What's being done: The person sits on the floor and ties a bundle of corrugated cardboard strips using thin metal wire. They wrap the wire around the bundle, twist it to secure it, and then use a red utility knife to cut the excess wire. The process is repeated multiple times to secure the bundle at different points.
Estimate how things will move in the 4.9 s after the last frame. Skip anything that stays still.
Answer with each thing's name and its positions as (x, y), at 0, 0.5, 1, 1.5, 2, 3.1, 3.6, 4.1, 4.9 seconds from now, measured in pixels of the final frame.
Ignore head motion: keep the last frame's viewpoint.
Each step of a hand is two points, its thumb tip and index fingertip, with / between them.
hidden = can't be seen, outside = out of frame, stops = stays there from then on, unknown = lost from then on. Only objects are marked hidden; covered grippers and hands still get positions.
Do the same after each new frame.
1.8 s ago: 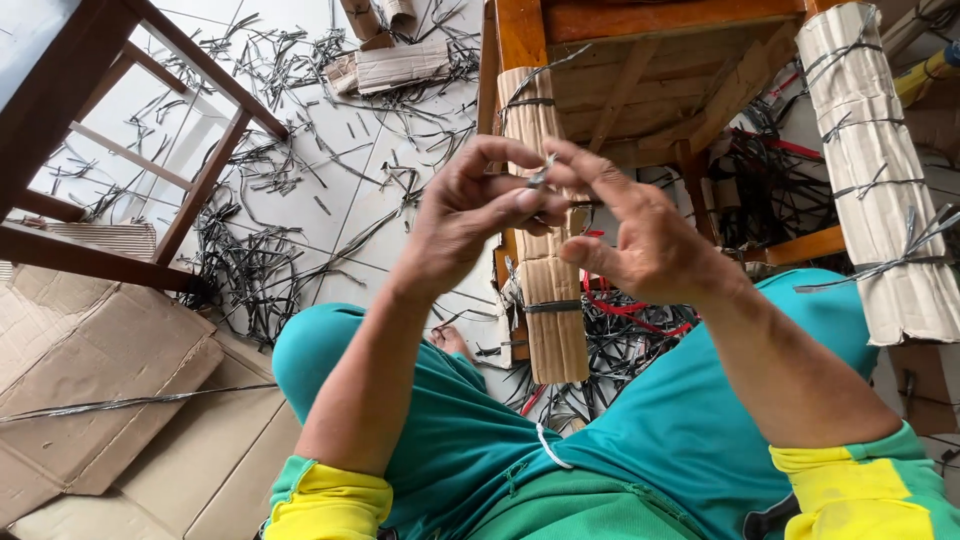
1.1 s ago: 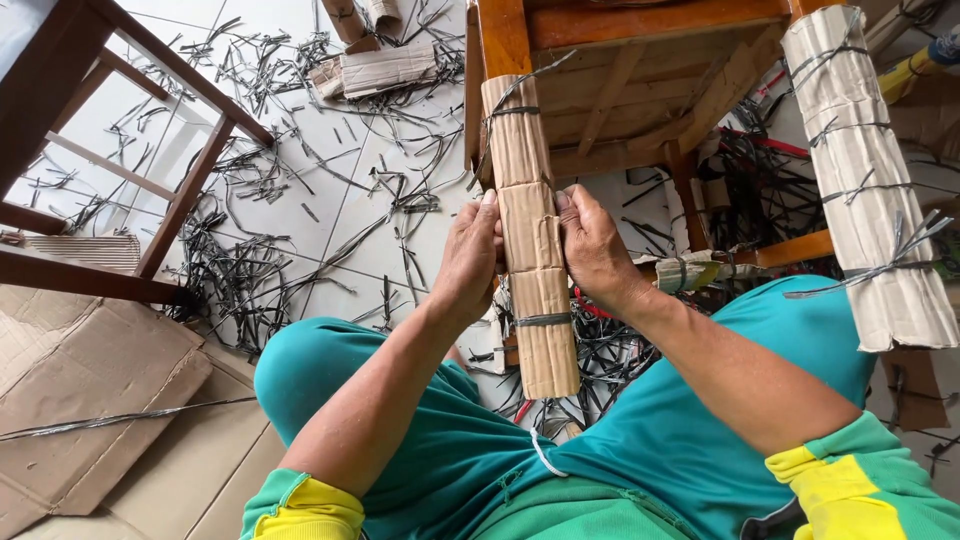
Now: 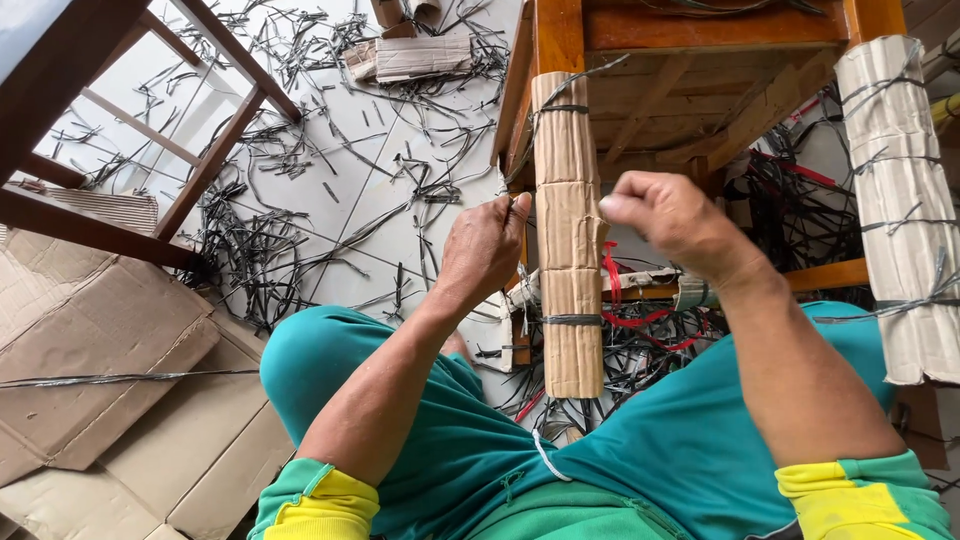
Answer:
thin dark gray tying wire: (507, 195) (571, 182) (584, 178) (575, 191) (538, 206) (572, 207) (577, 203) (570, 230) (561, 226)
left hand: (525, 194)/(516, 238) (562, 193)/(541, 217) (570, 186)/(565, 192) (553, 207)/(564, 206) (557, 184)/(545, 198) (557, 202)/(563, 206) (558, 200)/(566, 205) (558, 201)/(560, 208) (547, 201)/(554, 206)
right hand: (601, 204)/(604, 224) (606, 206)/(602, 221) (594, 179)/(595, 205) (582, 154)/(554, 151) (563, 205)/(570, 218) (570, 179)/(556, 188) (572, 179)/(568, 186) (566, 190)/(565, 183) (562, 177)/(569, 185)

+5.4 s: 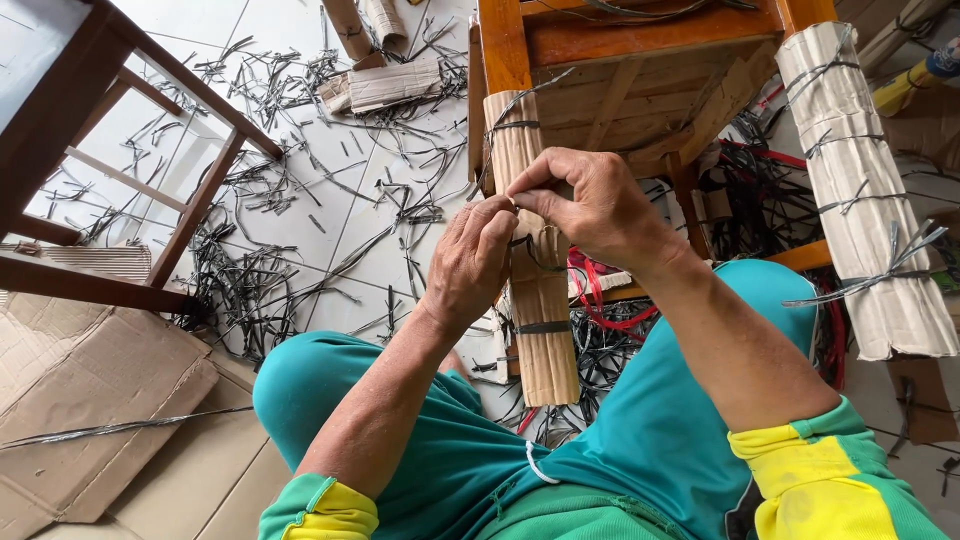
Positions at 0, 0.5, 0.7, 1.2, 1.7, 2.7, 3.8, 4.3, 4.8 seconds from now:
thin dark gray tying wire: (522, 240) (524, 209) (530, 214) (540, 203) (549, 195) (448, 209) (521, 196) (499, 189) (493, 191)
left hand: (506, 226)/(517, 219) (484, 226)/(491, 232) (510, 227)/(516, 224) (509, 181)/(526, 204) (528, 152)/(537, 188) (450, 184)/(470, 199) (511, 196)/(507, 189) (502, 196)/(505, 188) (493, 186)/(490, 179)
right hand: (518, 199)/(510, 192) (567, 194)/(590, 206) (570, 204)/(576, 229) (574, 175)/(574, 215) (578, 165)/(579, 204) (458, 198)/(480, 221) (537, 121)/(522, 126) (505, 182)/(470, 160) (492, 203)/(480, 173)

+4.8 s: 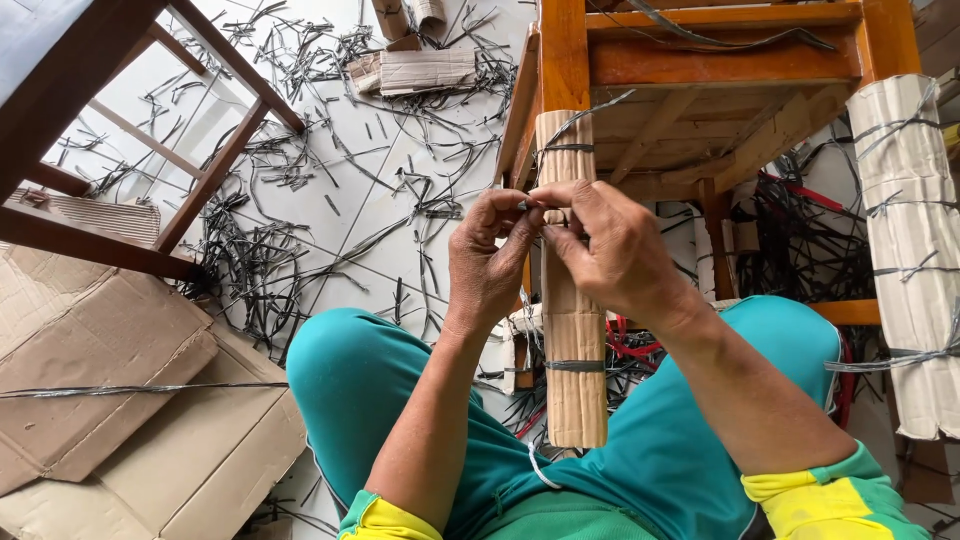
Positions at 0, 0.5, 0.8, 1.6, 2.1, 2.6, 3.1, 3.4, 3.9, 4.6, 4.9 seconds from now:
thin dark gray tying wire: (540, 213) (522, 216) (533, 232) (553, 234) (548, 231) (565, 246) (563, 283) (570, 282) (574, 285) (570, 298) (569, 292)
left hand: (540, 207)/(537, 199) (510, 211)/(491, 176) (522, 238)/(491, 183) (523, 247)/(527, 265) (514, 202)/(518, 219) (537, 221)/(556, 217) (556, 238)/(530, 256) (559, 240)/(542, 262) (547, 234)/(540, 261) (555, 235)/(538, 255) (550, 233)/(540, 247)
right hand: (538, 225)/(531, 193) (530, 214)/(521, 208) (544, 221)/(543, 226) (570, 205)/(597, 225) (576, 164)/(580, 211) (574, 265)/(564, 274) (600, 312)/(586, 303) (640, 319)/(627, 320) (618, 396)/(609, 398) (552, 476)/(569, 499) (543, 504)/(558, 527)

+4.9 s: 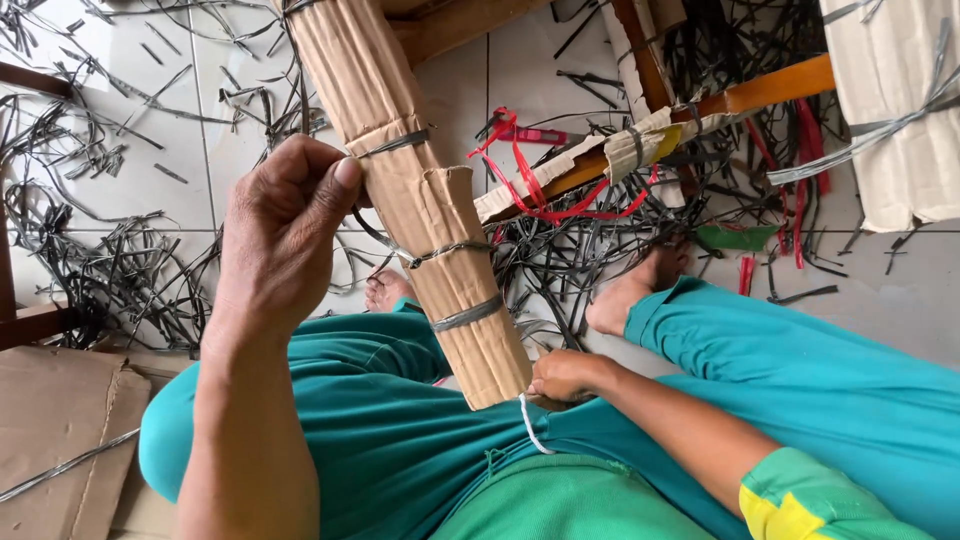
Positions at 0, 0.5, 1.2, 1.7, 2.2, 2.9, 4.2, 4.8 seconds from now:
thin dark gray tying wire: (402, 255) (392, 272) (382, 275) (391, 267) (400, 258) (400, 258) (350, 243) (290, 306)
red utility knife with ribbon: (533, 135) (533, 135) (517, 136) (558, 181) (524, 181) (531, 112) (368, 300) (559, 53)
left hand: (356, 164)/(360, 185) (348, 161)/(363, 186) (351, 177)/(358, 191) (562, 173)/(582, 73) (661, 355)/(656, 329) (356, 192)/(315, 178) (317, 208)/(329, 203) (158, 232)/(172, 228)
right hand: (531, 387)/(550, 401) (555, 330)/(558, 345) (510, 120)/(497, 80) (601, 262)/(567, 183) (731, 177)/(533, 207) (625, 149)/(537, 164) (447, 293)/(391, 264) (548, 141)/(532, 121)

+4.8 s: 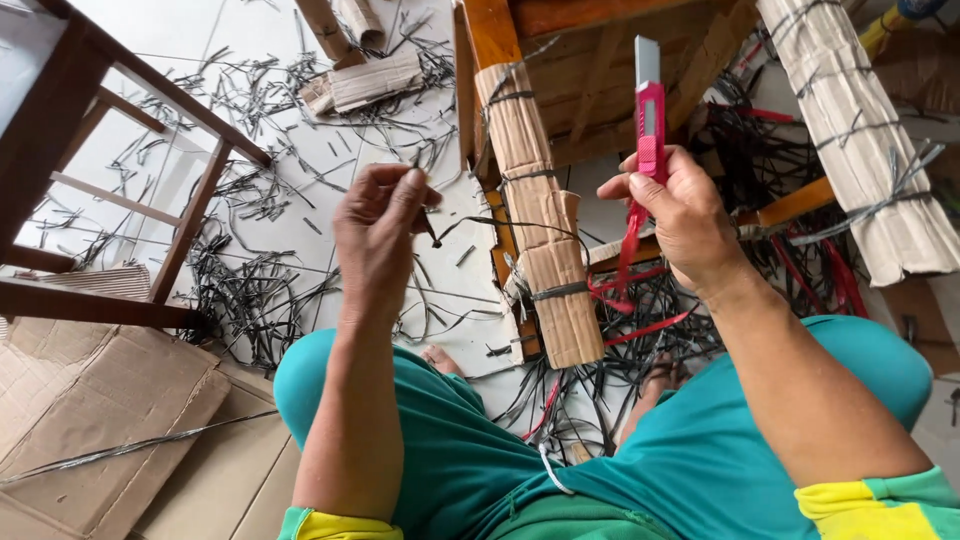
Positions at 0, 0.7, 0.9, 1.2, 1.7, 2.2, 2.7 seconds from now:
thin dark gray tying wire: (477, 220) (463, 208) (490, 217) (517, 203) (578, 229) (486, 233) (542, 229)
red utility knife with ribbon: (650, 120) (729, 329) (831, 346) (872, 452) hidden hidden hidden
left hand: (418, 170)/(419, 175) (362, 167)/(368, 178) (411, 164)/(419, 175) (453, 151)/(456, 164) (555, 198)/(545, 202) (463, 197)/(474, 221) (535, 196)/(546, 208)
right hand: (635, 175)/(626, 164) (727, 344)/(710, 348) (835, 364)/(842, 381) (861, 426)/(856, 425) (696, 312)/(712, 225) (642, 200)/(620, 219) (553, 220)/(553, 239)

